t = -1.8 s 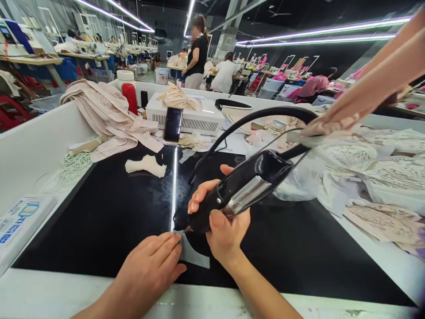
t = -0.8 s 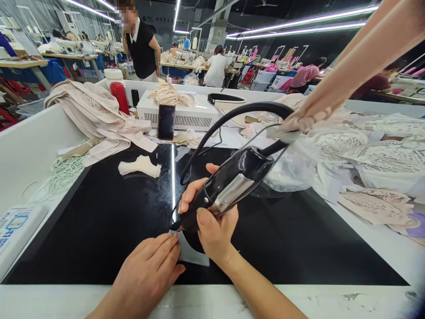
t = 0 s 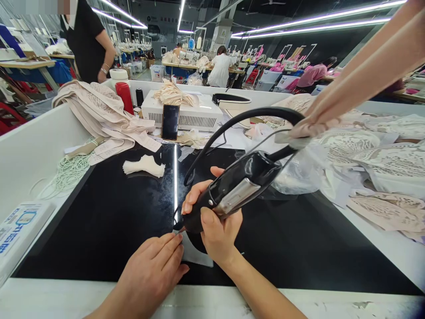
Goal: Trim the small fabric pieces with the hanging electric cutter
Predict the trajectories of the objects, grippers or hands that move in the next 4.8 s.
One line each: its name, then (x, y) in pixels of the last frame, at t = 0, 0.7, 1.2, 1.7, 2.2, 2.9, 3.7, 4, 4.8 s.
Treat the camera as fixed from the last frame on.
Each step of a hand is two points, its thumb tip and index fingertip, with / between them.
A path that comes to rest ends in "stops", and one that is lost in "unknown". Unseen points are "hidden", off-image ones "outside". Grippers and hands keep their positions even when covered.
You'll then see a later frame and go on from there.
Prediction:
black electric cutter: (232, 191) (222, 188) (334, 240) (324, 248) (319, 245) (320, 243) (323, 256) (358, 256) (288, 237)
small translucent fabric piece: (191, 252) (191, 251) (186, 252) (189, 253) (183, 245) (183, 244) (182, 245) (184, 252) (176, 248)
left hand: (186, 262)/(186, 246) (186, 264)/(185, 246) (187, 272)/(188, 252) (189, 276)/(191, 254) (209, 289)/(206, 265) (207, 287)/(205, 266) (205, 287)/(207, 269) (174, 278)/(180, 256) (143, 274)/(155, 258)
right hand: (198, 203)/(212, 174) (191, 203)/(207, 182) (268, 258)/(273, 222) (277, 276)/(270, 223) (263, 258)/(274, 231) (262, 256)/(273, 230) (269, 272)/(270, 236) (282, 281)/(276, 222) (229, 258)/(242, 210)

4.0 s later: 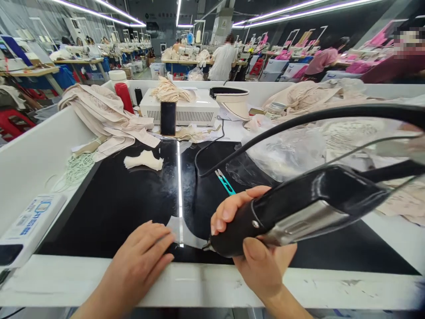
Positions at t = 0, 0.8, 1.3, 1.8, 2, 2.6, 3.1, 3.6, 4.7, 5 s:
black electric cutter: (299, 211) (245, 200) (270, 222) (274, 216) (273, 217) (260, 221) (193, 193) (167, 193) (198, 189) (223, 204)
small translucent fabric piece: (179, 233) (173, 231) (174, 230) (173, 234) (174, 233) (172, 233) (157, 236) (151, 240) (162, 235) (164, 236)
left hand: (170, 254)/(176, 237) (144, 252)/(154, 239) (142, 255)/(151, 241) (141, 259)/(150, 243) (140, 258)/(150, 244) (137, 260)/(148, 245) (138, 260)/(149, 246) (138, 258)/(149, 245) (135, 257)/(147, 247) (139, 245)/(150, 241)
right hand: (240, 234)/(247, 195) (202, 220)/(217, 186) (229, 234)/(242, 199) (228, 230)/(242, 195) (225, 231)/(240, 197) (226, 228)/(241, 196) (157, 212)/(176, 183) (132, 212)/(150, 185) (158, 213)/(178, 182) (184, 223)/(199, 190)

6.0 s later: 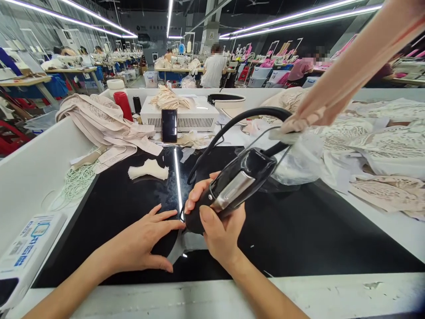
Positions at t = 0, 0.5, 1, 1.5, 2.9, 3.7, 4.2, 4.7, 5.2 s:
black electric cutter: (229, 188) (226, 189) (230, 200) (222, 215) (244, 194) (234, 197) (234, 203) (233, 215) (232, 223)
small translucent fabric piece: (185, 242) (183, 244) (178, 250) (172, 257) (171, 237) (172, 240) (172, 244) (170, 247) (170, 248)
left hand: (173, 272)/(185, 227) (175, 279)/(185, 227) (175, 275)/(187, 228) (176, 274)/(190, 233) (162, 219)/(168, 217) (173, 275)/(184, 233) stops
right hand: (200, 203)/(213, 180) (195, 203)/(207, 185) (192, 217)/(205, 191) (178, 236)/(189, 205) (198, 208)/(224, 183) (192, 210)/(217, 183) (191, 215)/(212, 195) (192, 231)/(208, 201) (190, 240)/(206, 200)

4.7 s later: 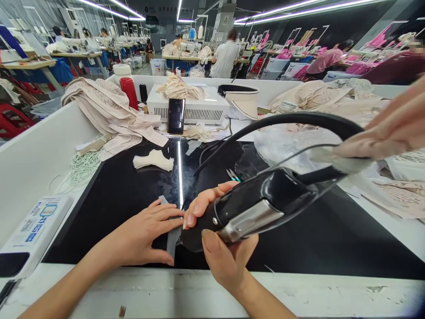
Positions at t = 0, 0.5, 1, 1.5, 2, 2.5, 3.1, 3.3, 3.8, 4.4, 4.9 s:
black electric cutter: (248, 209) (245, 217) (285, 199) (288, 200) (274, 212) (277, 211) (272, 221) (268, 221) (294, 217) (324, 214) (302, 212)
small translucent fabric piece: (173, 236) (173, 236) (187, 231) (190, 234) (187, 233) (185, 239) (184, 244) (183, 245) (177, 250) (190, 241) (191, 240)
left hand: (176, 264)/(190, 223) (176, 263)/(189, 225) (170, 251)/(182, 239) (173, 259)/(192, 251) (174, 260)/(193, 251) (177, 252)/(192, 242) (174, 259)/(193, 243) (174, 260)/(193, 243) (174, 263)/(193, 244) (185, 276)/(199, 242) (182, 270)/(202, 241)
right hand: (202, 222)/(220, 193) (199, 231)/(218, 192) (238, 208)/(259, 182) (236, 208)/(255, 184) (225, 224)/(245, 204) (223, 224)/(247, 194) (221, 234)/(237, 204) (219, 232)/(233, 200) unknown

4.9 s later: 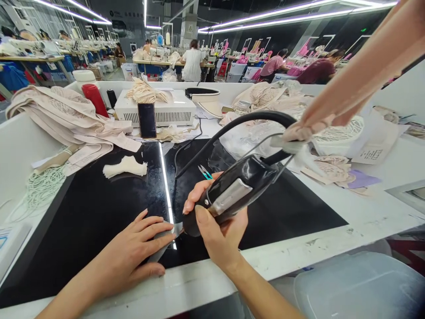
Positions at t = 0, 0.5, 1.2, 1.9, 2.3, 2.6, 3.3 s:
black electric cutter: (230, 192) (240, 189) (243, 187) (237, 185) (236, 171) (256, 155) (256, 155)
small translucent fabric piece: (169, 238) (170, 236) (170, 236) (162, 236) (163, 236) (155, 220) (130, 163)
left hand: (162, 270)/(178, 237) (161, 267)/(178, 238) (160, 266)/(177, 242) (153, 229)/(156, 217) (153, 225)/(154, 230) (149, 213)/(144, 219) (127, 156)/(125, 154)
right hand: (193, 200)/(215, 182) (204, 198)/(225, 177) (209, 193)/(232, 176) (206, 192)/(226, 177) (232, 201)/(261, 182) (153, 216)/(148, 208) (136, 156)/(135, 161)

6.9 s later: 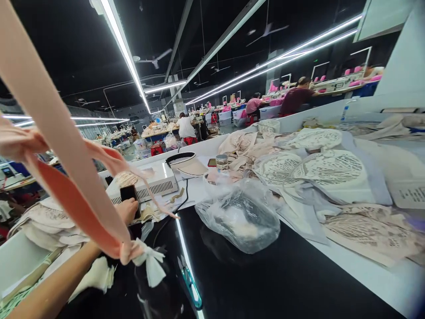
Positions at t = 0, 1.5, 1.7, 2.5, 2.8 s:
white folded sheet: hidden hidden (135, 250) outside outside

